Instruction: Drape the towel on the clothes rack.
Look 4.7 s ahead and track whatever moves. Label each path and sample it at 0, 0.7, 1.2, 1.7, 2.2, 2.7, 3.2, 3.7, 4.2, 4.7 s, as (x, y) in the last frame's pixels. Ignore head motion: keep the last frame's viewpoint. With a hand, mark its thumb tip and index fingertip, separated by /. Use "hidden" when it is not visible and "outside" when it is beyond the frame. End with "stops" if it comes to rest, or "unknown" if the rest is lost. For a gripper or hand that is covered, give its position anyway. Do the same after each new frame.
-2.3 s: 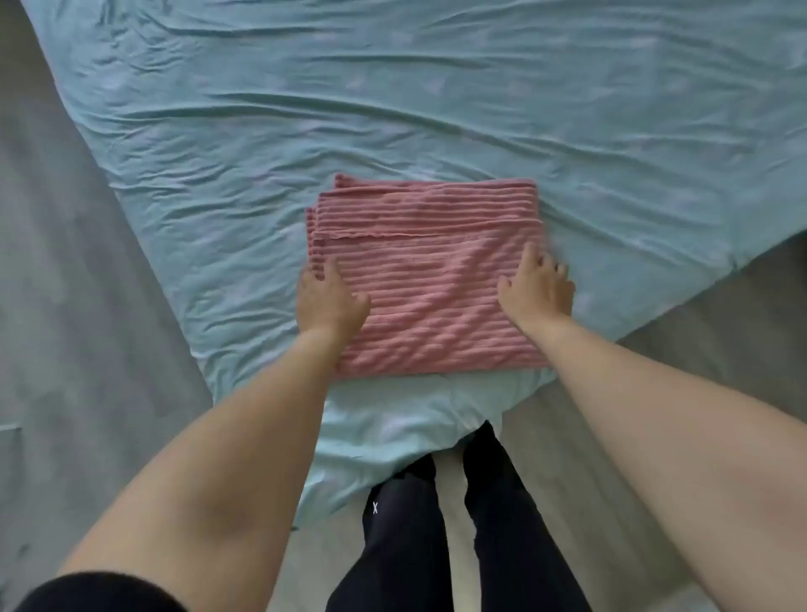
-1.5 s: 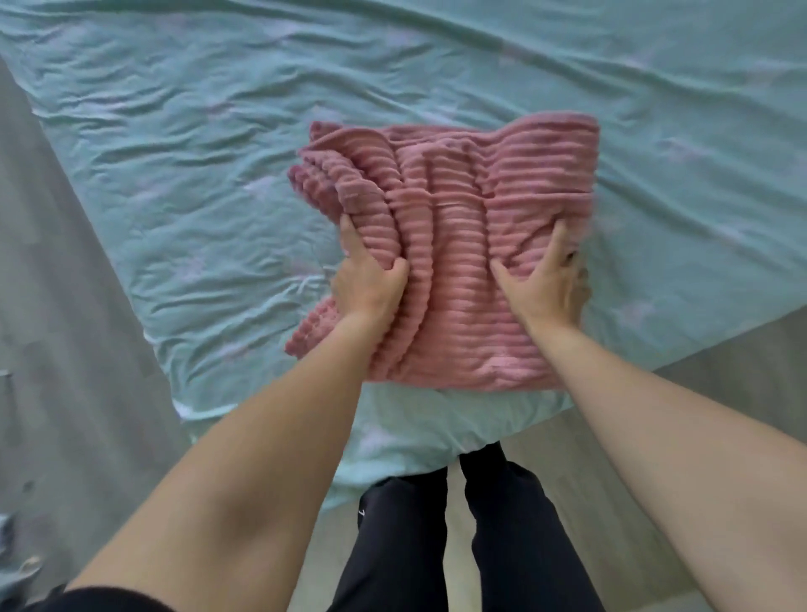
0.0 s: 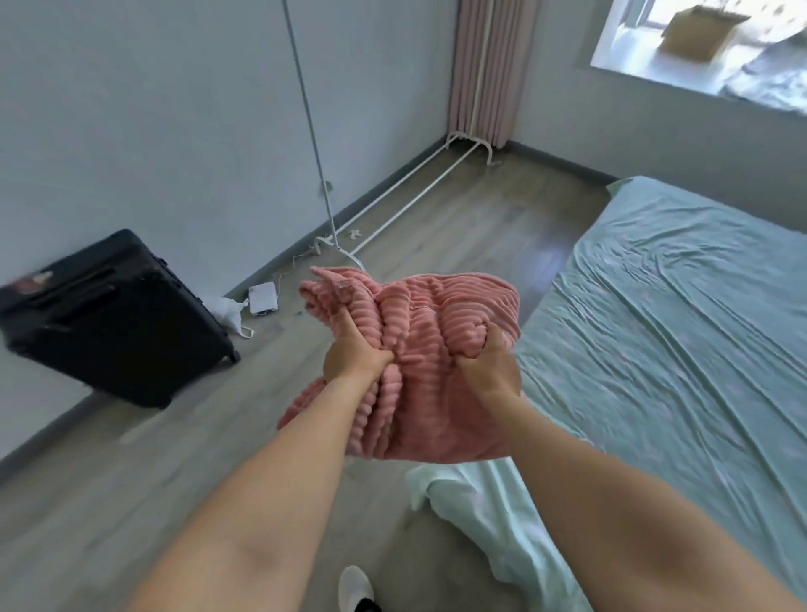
pink ribbed towel: (422, 363) (316, 257) (355, 174) (401, 104) (447, 53) (458, 1) outside outside outside outside
left hand: (394, 349)/(337, 306) (297, 237)/(253, 207) (342, 154)/(314, 126) (393, 85)/(373, 61) (438, 37)/(415, 14) outside outside outside outside outside
right hand: (456, 355)/(480, 330) (344, 243)/(365, 228) (378, 162)/(398, 155) (423, 92)/(445, 89) (468, 36)/(489, 33) outside outside outside outside outside

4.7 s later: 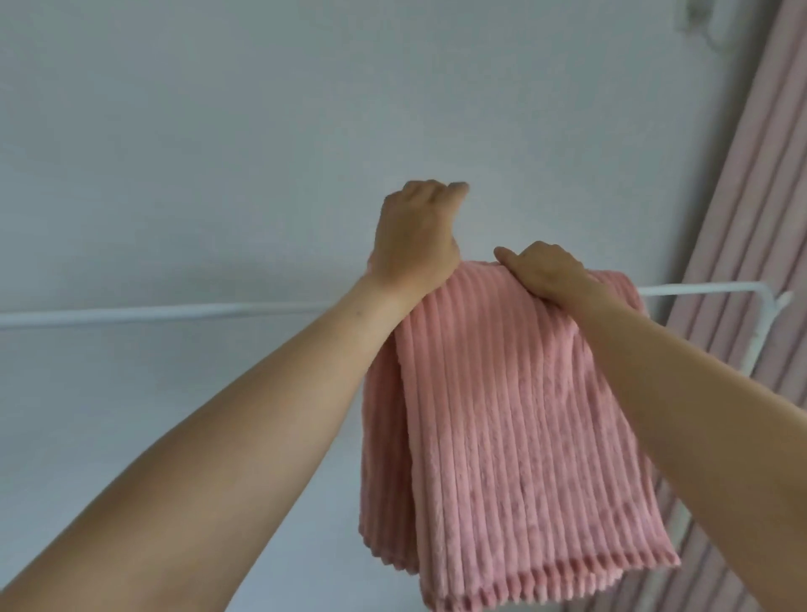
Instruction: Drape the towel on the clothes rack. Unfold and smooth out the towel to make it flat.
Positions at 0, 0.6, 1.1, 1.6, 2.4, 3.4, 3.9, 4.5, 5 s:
pink ribbed towel: (504, 423) (520, 383) (486, 384) (529, 367) (520, 438) (534, 423) (564, 449) (567, 415) (562, 435)
left hand: (433, 225)/(452, 192) (437, 267)/(433, 280) (437, 302)/(441, 273) (443, 347)/(412, 312) (447, 361)/(411, 335) (458, 317)/(423, 285) (432, 286)/(444, 260) (538, 305)/(532, 268) (550, 303)/(499, 299)
right hand: (502, 248)/(522, 277) (389, 364)/(478, 290) (519, 351)/(571, 306) (523, 257)/(522, 206) (608, 301)/(631, 323) (624, 309)/(660, 308) (626, 261)/(653, 265) (676, 299)/(679, 300) (661, 282)/(669, 290)

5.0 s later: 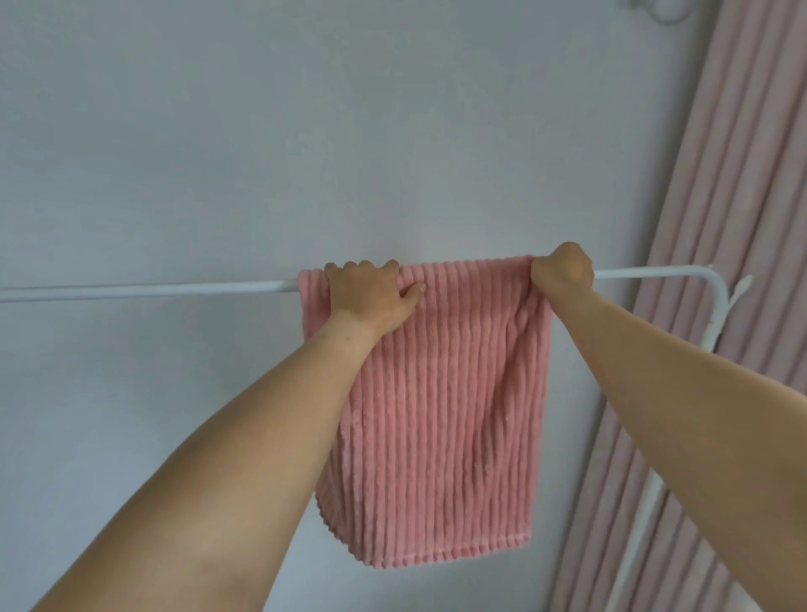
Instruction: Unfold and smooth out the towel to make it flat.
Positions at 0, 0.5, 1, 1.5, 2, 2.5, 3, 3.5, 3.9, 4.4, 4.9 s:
pink ribbed towel: (435, 404) (436, 405) (430, 395) (448, 393) (344, 399) (264, 396) (276, 409) (217, 404) (133, 431) (84, 410) (27, 431)
left hand: (420, 284)/(388, 281) (409, 279)/(385, 277) (483, 255)/(480, 242) (384, 220)/(390, 224) (283, 250)/(282, 272) (208, 248)/(205, 207) (216, 302)/(200, 283) (205, 334)/(225, 328) (137, 340)/(141, 343) (76, 358)/(87, 372) (9, 352)/(31, 364)
right hand: (546, 264)/(549, 272) (455, 244)/(442, 228) (495, 267)/(491, 252) (525, 270)/(501, 272) (295, 218)/(325, 250) (230, 238)/(234, 222) (206, 342)/(263, 313) (232, 253)/(245, 255) (128, 365)/(146, 326) (49, 335)/(63, 329) outside

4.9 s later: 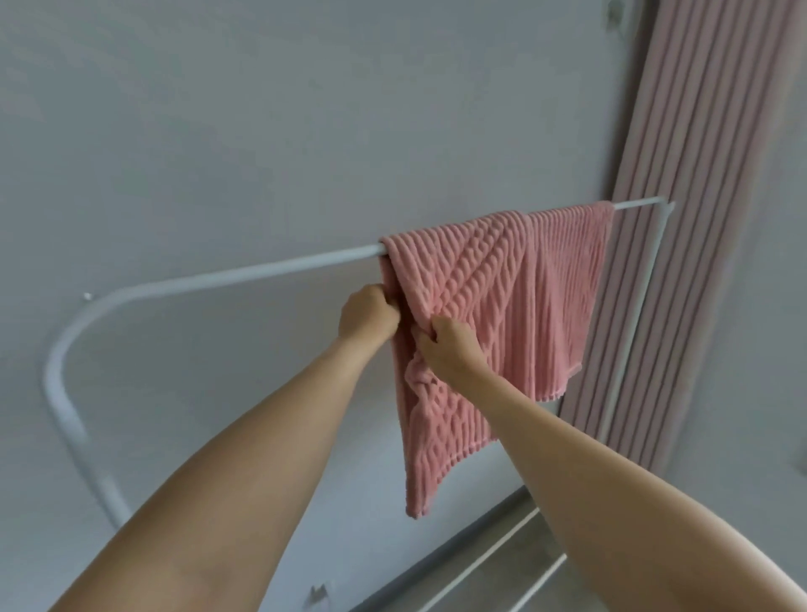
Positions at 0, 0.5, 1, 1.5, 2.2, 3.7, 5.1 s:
pink ribbed towel: (498, 328) (468, 339) (409, 337) (405, 352) (380, 362) (261, 404) (324, 381)
left hand: (396, 296)/(395, 307) (408, 249)/(428, 228) (362, 221)/(355, 216) (350, 268)/(377, 225) (305, 300)/(320, 280) (205, 363)/(183, 347) (249, 555)/(257, 554)
right hand: (419, 326)/(431, 345) (446, 259)/(452, 280) (397, 244)/(446, 235) (362, 276)/(396, 251) (358, 338)/(364, 326) (224, 427)/(232, 425) (265, 575)/(243, 594)

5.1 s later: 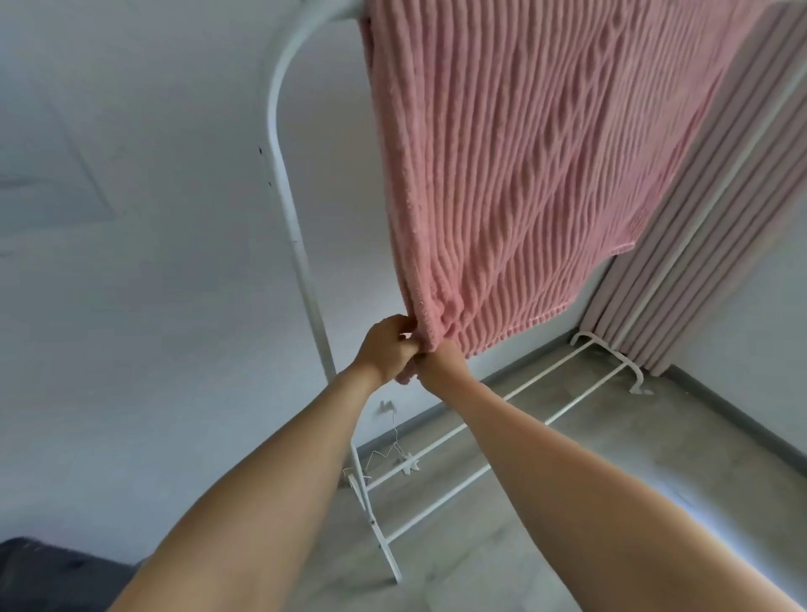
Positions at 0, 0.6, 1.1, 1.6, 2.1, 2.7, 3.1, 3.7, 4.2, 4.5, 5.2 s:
pink ribbed towel: (530, 164) (617, 152) (640, 144) (653, 135) (701, 122) (677, 124) (639, 134) (632, 138) (637, 149) (638, 136) (736, 92)
left hand: (421, 343)/(422, 345) (532, 149)/(527, 153) outside outside/(598, 0) (763, 42)/(757, 34) (771, 44)/(753, 37) (748, 67)/(749, 48) (745, 58)/(747, 26) (771, 37)/(774, 26) (751, 47)/(747, 36) outside/(803, 23)
right hand: (424, 363)/(408, 376) (536, 256)/(535, 268) outside (704, 9)/outside (789, 36)/(789, 29) (725, 89)/(746, 87) (732, 75)/(713, 83) (705, 71)/(718, 77) (723, 57)/(723, 63) (727, 41)/(732, 48) (780, 23)/(774, 28)

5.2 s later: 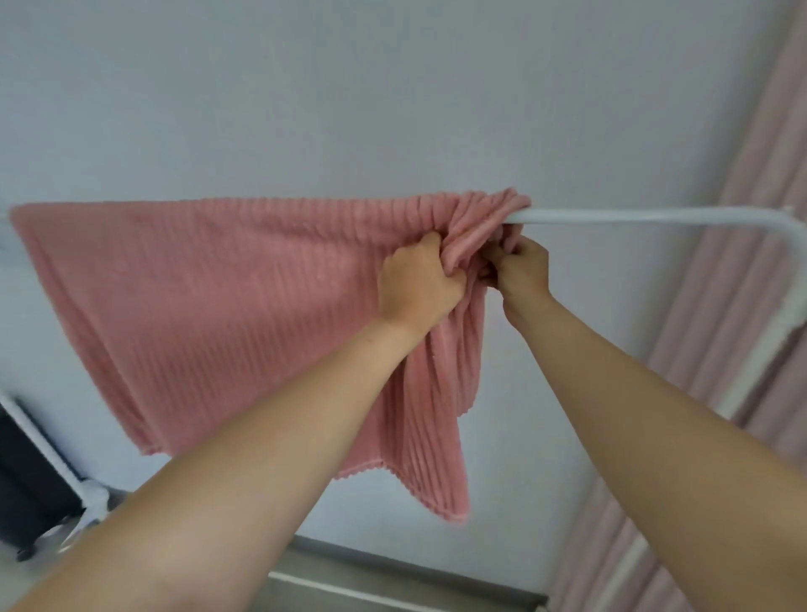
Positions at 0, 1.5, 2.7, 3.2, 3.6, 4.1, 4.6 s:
pink ribbed towel: (290, 322) (498, 349) (412, 340) (424, 368) (395, 367) (284, 332) (232, 331)
left hand: (454, 265)/(446, 258) (738, 208)/(681, 212) (441, 100)/(451, 104) (426, 221)/(436, 195) (370, 206)/(394, 169) (320, 190)/(339, 184) (217, 181)/(235, 184)
right hand: (480, 249)/(479, 254) outside/(806, 209) (672, 193)/(663, 227) (469, 171)/(490, 216) (429, 208)/(431, 223) (326, 149)/(306, 144) (263, 177)/(271, 168)

